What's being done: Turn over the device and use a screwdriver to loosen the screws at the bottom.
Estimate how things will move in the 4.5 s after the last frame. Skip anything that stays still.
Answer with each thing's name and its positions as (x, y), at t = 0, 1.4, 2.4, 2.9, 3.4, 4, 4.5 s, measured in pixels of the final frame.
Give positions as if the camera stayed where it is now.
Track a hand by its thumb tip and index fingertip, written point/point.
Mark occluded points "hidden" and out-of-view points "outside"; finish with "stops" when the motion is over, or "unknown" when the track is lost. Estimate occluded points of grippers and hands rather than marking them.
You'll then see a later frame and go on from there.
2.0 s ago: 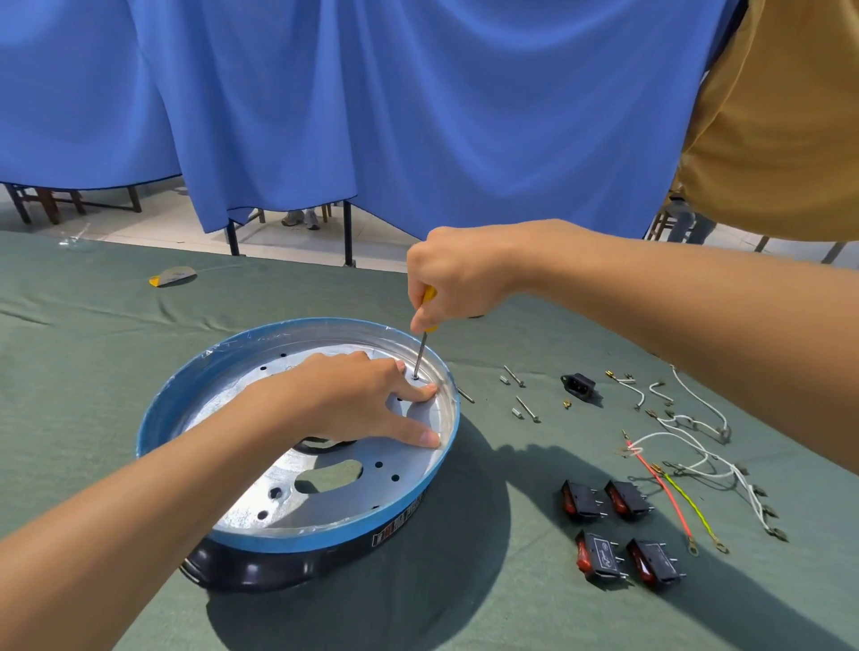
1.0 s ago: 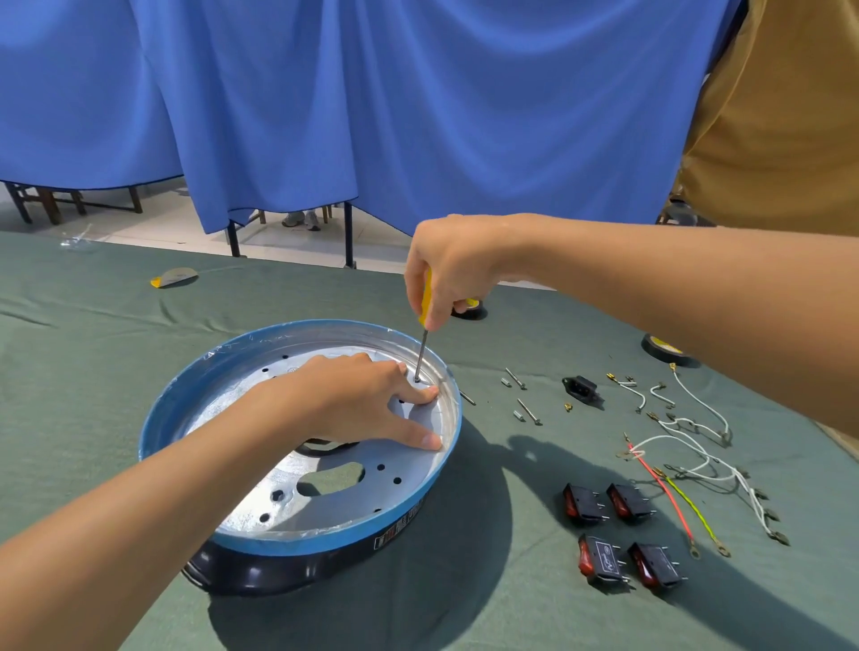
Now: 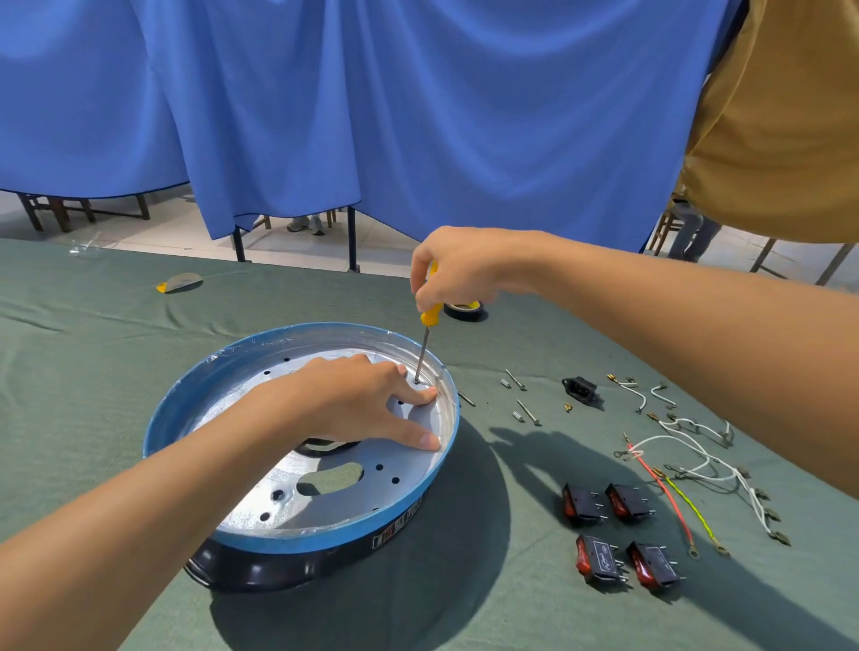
yellow-handled screwdriver: (428, 322) (424, 319) (424, 324) (433, 323) (435, 326) (434, 321) (477, 313)
left hand: (446, 441)/(438, 390) (445, 442)/(439, 390) (445, 442)/(439, 389) (444, 441)/(438, 389) (438, 402)/(416, 394) (415, 371)/(410, 364) (420, 374)/(403, 376)
right hand: (413, 296)/(425, 300) (422, 303)/(407, 299) (408, 296)/(418, 301) (399, 274)/(454, 299) (414, 299)/(450, 308) (425, 331)/(424, 316) (466, 304)/(483, 298)

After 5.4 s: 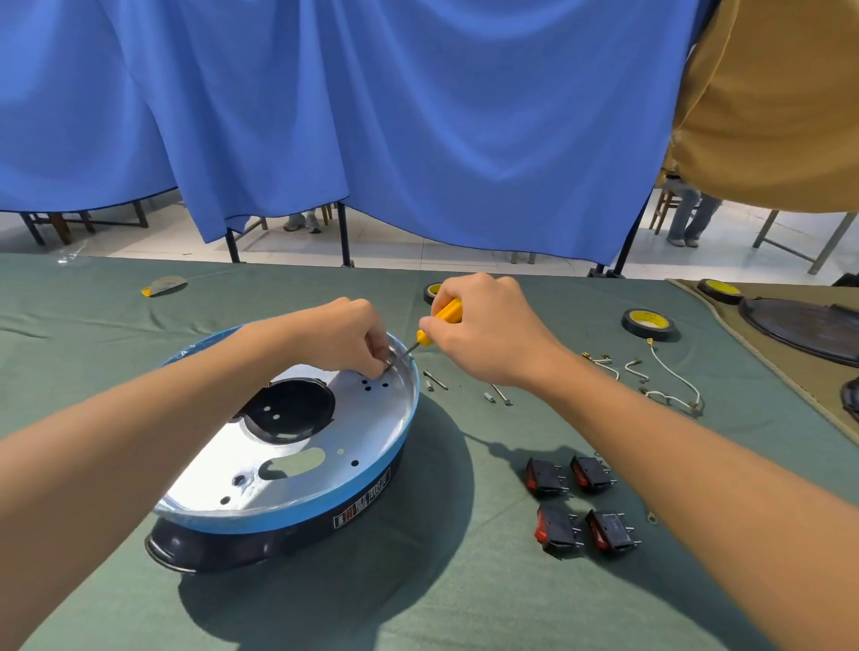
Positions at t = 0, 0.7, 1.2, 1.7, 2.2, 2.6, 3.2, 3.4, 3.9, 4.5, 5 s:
yellow-handled screwdriver: (429, 333) (450, 308) (470, 324) (467, 320) (505, 299) (492, 332) (453, 400) stops
round blue metal plate: (279, 420) (279, 420) (279, 420) (279, 420) (279, 420) (279, 420) (279, 420) (271, 416) (346, 293) (350, 299) (354, 299)
long metal screw: hidden hidden hidden hidden (387, 328) hidden hidden hidden hidden (440, 412) (440, 412)
left hand: (380, 367)/(379, 372) (395, 362)/(381, 365) (391, 358)/(385, 362) (393, 356)/(378, 364) (391, 303)/(373, 316) (467, 297)/(453, 316) (439, 377)/(370, 381) (444, 420)/(386, 416) (364, 315)/(363, 306) (360, 317)/(350, 307) (374, 322)/(365, 314)
right hand: (421, 315)/(431, 322) (448, 284)/(459, 301) (476, 306)/(478, 320) (476, 300)/(476, 312) (514, 261)/(520, 287) (451, 338)/(453, 355) (450, 408)/(457, 407) (451, 411)/(457, 412) (447, 407)/(464, 414) (458, 409)/(469, 410) (452, 405)/(466, 408)

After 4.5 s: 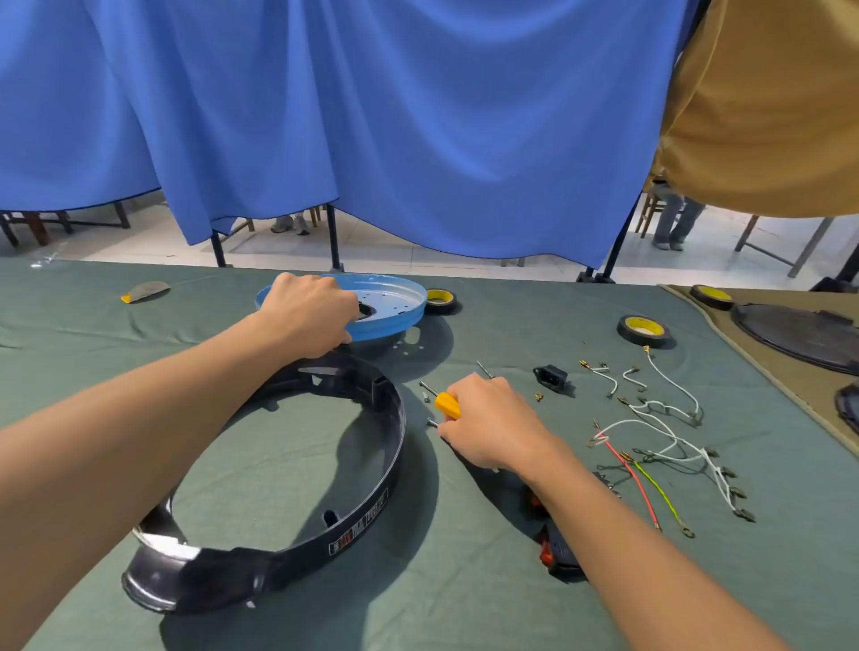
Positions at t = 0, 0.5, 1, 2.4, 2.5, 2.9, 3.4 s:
yellow-handled screwdriver: (455, 409) (452, 411) (463, 397) (389, 372) (382, 376) (414, 410) (436, 416)
black plastic ring housing: (268, 477) (268, 477) (263, 473) (224, 468) (223, 468) (222, 466) (232, 470)
left hand: (353, 326)/(342, 315) (367, 331)/(357, 322) (451, 419)/(384, 452) (379, 446)/(343, 455) (379, 444)/(345, 457) (365, 432)/(333, 446) (383, 452)/(352, 461)
right hand: (455, 421)/(467, 423) (449, 417)/(465, 421) (446, 407)/(470, 415) (373, 400)/(382, 386) (375, 396)/(383, 382) (427, 423)/(429, 422) (428, 426)/(444, 428)

